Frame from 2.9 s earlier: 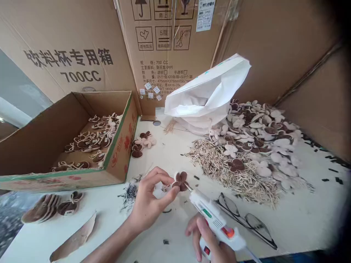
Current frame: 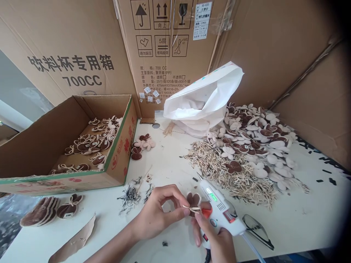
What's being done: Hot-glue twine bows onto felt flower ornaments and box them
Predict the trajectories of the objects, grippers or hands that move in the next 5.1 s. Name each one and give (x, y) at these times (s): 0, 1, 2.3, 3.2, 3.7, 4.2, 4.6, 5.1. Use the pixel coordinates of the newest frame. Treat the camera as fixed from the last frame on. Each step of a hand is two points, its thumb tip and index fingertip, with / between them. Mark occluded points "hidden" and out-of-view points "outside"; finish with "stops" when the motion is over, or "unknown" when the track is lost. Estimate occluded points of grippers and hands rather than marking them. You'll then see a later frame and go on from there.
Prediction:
cream twine bow: (192, 210) (192, 205) (178, 216) stops
left hand: (191, 208)/(189, 209) (187, 203)/(186, 203) (176, 187)/(171, 189) (166, 201)/(165, 191) (158, 205)/(159, 196) (160, 215)/(161, 198) (158, 206)/(161, 193) (174, 189)/(169, 198)
right hand: (196, 207)/(196, 217) (193, 210)/(194, 209) (193, 210)/(195, 215) (195, 208)/(200, 217) (195, 207)/(198, 215) (196, 208)/(198, 217) (195, 208)/(197, 216) (199, 207)/(201, 214)

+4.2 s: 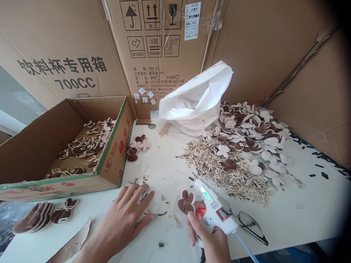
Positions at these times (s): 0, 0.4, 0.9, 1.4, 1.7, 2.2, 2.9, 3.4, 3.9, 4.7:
brown and cream felt ornament: (186, 202) (185, 202) (189, 201) (189, 200) (190, 200) (188, 202) (186, 204) (183, 207) (183, 207) (180, 207)
cream twine bow: (174, 217) (174, 217) (174, 217) (177, 214) (178, 211) (178, 211) (185, 214) (185, 211) (183, 210) (181, 210)
left hand: (156, 216)/(156, 199) (154, 207)/(156, 194) (168, 190)/(163, 199) (176, 213)/(174, 219) (172, 212)/(176, 214) (177, 210)/(181, 209) (179, 213)/(183, 212) (179, 210)/(174, 210) (178, 207)/(173, 207) (180, 208)/(180, 210)
right hand: (190, 207)/(192, 216) (189, 208)/(192, 216) (193, 206)/(196, 213) (192, 206)/(197, 214) (193, 205)/(195, 216) (192, 207)/(196, 215) (188, 212)/(190, 217) (185, 213)/(187, 219) stops

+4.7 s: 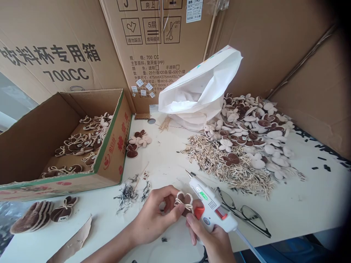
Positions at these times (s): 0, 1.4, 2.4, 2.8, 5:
white hot glue gun: (212, 205) (210, 204) (211, 204) (210, 203) (206, 212)
brown and cream felt ornament: (184, 203) (183, 206) (182, 206) (180, 206) (167, 174)
cream twine bow: (185, 205) (184, 208) (183, 208) (184, 207) (167, 175)
left hand: (183, 204)/(184, 206) (179, 210)/(180, 207) (180, 213)/(179, 209) (177, 213)/(180, 209) (166, 179)/(164, 183)
right hand: (188, 209)/(190, 214) (188, 210)/(191, 217) (188, 210)/(190, 216) (187, 210)/(190, 217) (191, 209)/(183, 229)

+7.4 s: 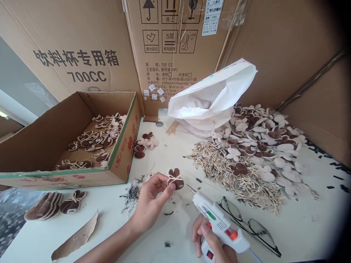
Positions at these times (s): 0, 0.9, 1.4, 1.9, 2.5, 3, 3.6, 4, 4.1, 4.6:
white hot glue gun: (220, 221) (226, 216) (223, 212) (228, 214) (231, 213) (231, 214) (230, 214) stops
brown and cream felt ornament: (175, 179) (191, 225) (193, 225) (194, 218) stops
cream twine bow: (174, 179) (192, 223) (197, 222) (199, 218) stops
left hand: (174, 182)/(171, 188) (184, 232)/(180, 228) (193, 222)/(187, 225) (170, 182)/(160, 201) (181, 198)/(168, 218) (159, 176)/(142, 196) (167, 195)/(169, 191) (167, 196)/(168, 200) (167, 196)/(169, 201) (175, 201)/(180, 204)
right hand: (201, 216)/(200, 238) (208, 211)/(198, 218) (200, 212)/(199, 213) (202, 209)/(201, 213) (203, 210)/(205, 212) (203, 209)/(204, 212) (202, 212)/(202, 213) (202, 212)/(204, 213) (202, 213)/(205, 211) (201, 210)/(203, 213)

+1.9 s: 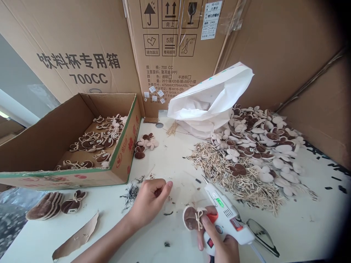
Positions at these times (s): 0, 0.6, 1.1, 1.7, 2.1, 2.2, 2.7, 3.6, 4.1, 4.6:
white hot glue gun: (228, 213) (230, 213) (230, 213) (229, 214) (228, 212) (229, 213) (227, 212) (222, 210) (220, 210) (218, 209)
left hand: (171, 182)/(160, 201) (181, 198)/(168, 217) (159, 176)/(143, 196) (167, 195)/(169, 192) (167, 196)/(168, 200) (167, 196)/(169, 201) (175, 201)/(180, 204) (184, 209)/(187, 210) (184, 207)/(187, 208) (183, 211)/(187, 214)

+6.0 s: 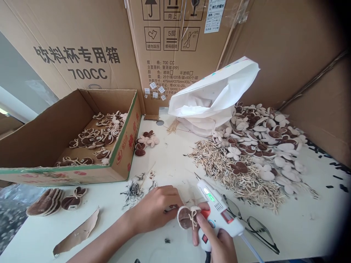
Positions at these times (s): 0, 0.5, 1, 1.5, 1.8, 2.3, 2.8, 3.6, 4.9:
left hand: (183, 209)/(185, 214) (174, 194)/(177, 199) (174, 196)/(177, 202) (175, 196)/(177, 201) (175, 195)/(178, 201) (177, 197)/(177, 202) (177, 200)/(177, 201) stops

